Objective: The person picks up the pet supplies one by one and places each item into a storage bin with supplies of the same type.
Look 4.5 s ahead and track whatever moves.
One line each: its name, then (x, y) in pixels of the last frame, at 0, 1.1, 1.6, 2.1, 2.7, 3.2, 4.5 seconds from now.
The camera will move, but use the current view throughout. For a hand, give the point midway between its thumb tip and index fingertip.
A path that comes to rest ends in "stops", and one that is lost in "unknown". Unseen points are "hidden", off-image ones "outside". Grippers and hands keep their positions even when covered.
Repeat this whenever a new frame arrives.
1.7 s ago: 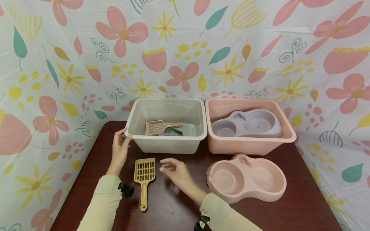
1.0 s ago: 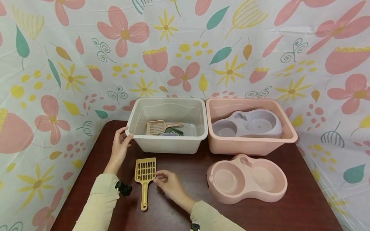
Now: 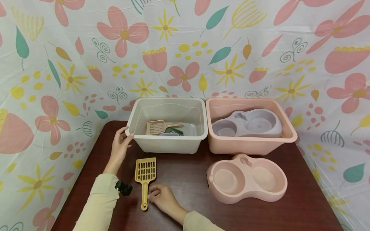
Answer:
yellow litter scoop: (145, 179) (145, 178) (146, 178) (148, 177) (154, 176) (161, 172) (172, 156)
right hand: (154, 193) (151, 193) (152, 193) (156, 194) (162, 193) (168, 191) (178, 175)

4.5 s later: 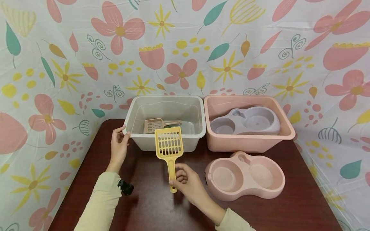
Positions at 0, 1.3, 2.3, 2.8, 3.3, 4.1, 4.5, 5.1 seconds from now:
yellow litter scoop: (170, 155) (172, 128) (176, 109) (179, 105) (177, 110) (178, 113) (171, 127) (171, 127)
right hand: (177, 174) (177, 147) (185, 125) (189, 119) (189, 122) (190, 123) (190, 122) (193, 118)

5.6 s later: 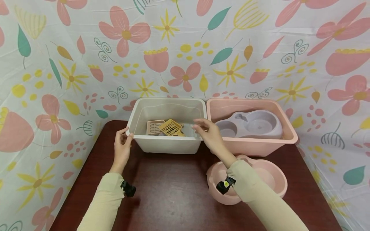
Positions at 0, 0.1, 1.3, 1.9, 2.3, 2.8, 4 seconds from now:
right hand: (199, 123) (200, 123) (221, 131) (239, 131) (251, 132) (265, 134) (299, 132)

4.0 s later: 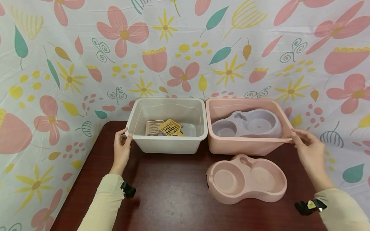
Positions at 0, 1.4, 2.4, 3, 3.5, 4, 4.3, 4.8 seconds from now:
left hand: (134, 131) (135, 131) (133, 132) (137, 144) (148, 150) (161, 155) (167, 157) (177, 161)

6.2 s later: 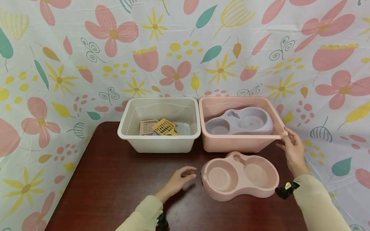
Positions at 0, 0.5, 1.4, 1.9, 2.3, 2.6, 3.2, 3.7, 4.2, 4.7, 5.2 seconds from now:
pink double pet bowl: (241, 175) (241, 175) (240, 175) (240, 175) (238, 175) (233, 174) (223, 172) (218, 169) (210, 165) (209, 163) (205, 148)
left hand: (202, 172) (209, 173) (211, 168) (213, 167) (210, 168) (205, 166) (194, 163) (186, 160) (176, 152) (174, 145) (169, 133)

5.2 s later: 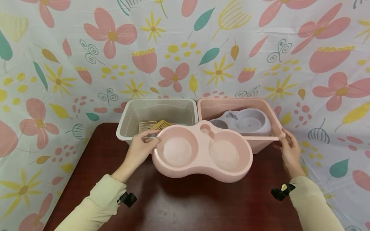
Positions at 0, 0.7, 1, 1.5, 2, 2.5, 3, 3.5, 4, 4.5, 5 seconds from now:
pink double pet bowl: (203, 150) (206, 134) (209, 128) (212, 122) (219, 117) (226, 115) (235, 111) (241, 114) stops
left hand: (167, 135) (172, 122) (175, 118) (179, 112) (188, 108) (195, 108) (204, 105) (210, 108) stops

